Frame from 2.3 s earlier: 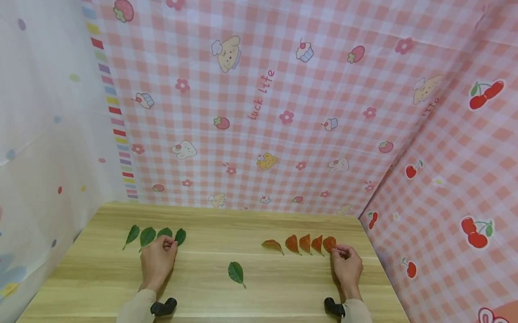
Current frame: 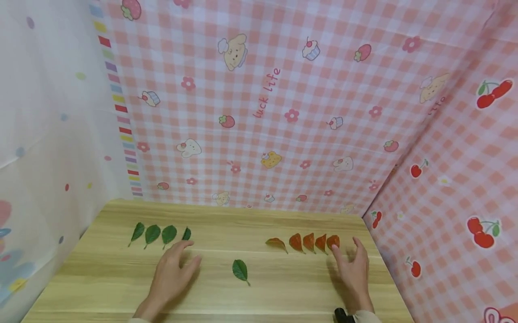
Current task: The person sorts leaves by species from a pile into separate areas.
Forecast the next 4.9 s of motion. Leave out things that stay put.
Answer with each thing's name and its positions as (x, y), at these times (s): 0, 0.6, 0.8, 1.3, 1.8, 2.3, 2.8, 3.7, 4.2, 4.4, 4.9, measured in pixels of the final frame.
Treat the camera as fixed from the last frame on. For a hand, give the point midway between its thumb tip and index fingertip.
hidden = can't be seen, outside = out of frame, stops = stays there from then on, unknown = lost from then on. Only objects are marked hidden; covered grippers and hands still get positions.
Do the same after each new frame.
broad green leaf: (240, 270) (240, 270) (240, 270) (240, 270) (240, 273) (240, 276) (237, 269) (214, 253) (206, 254) (205, 250) (207, 247)
left hand: (200, 244) (234, 259) (238, 261) (241, 260) (241, 263) (240, 268) (236, 261) (217, 247) (209, 244) stops
right hand: (338, 237) (296, 238) (286, 239) (276, 243) (274, 244) (273, 245) (275, 247) stops

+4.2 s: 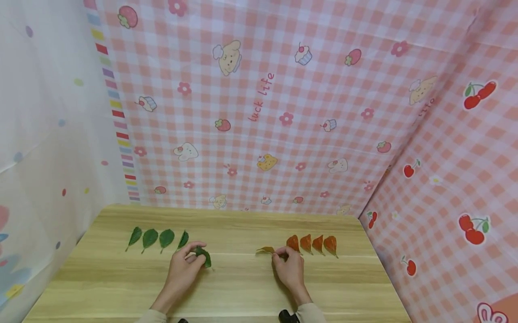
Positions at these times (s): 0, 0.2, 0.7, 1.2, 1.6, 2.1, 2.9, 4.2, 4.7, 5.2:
broad green leaf: (204, 257) (203, 253) (204, 250) (201, 253) (199, 249) (202, 246) (199, 240) stops
left hand: (207, 246) (207, 246) (207, 245) (202, 248) (199, 246) (198, 245) stops

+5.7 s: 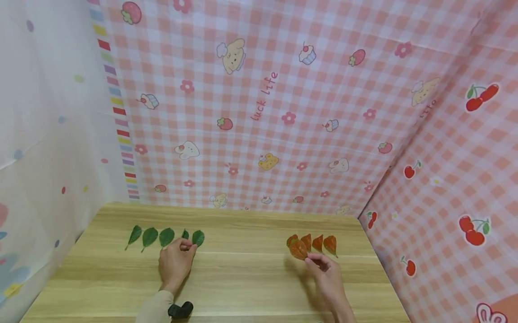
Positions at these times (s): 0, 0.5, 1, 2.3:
orange-brown leaf: (298, 249) (341, 243) stops
right hand: (302, 253) (339, 248) (346, 247) (343, 248)

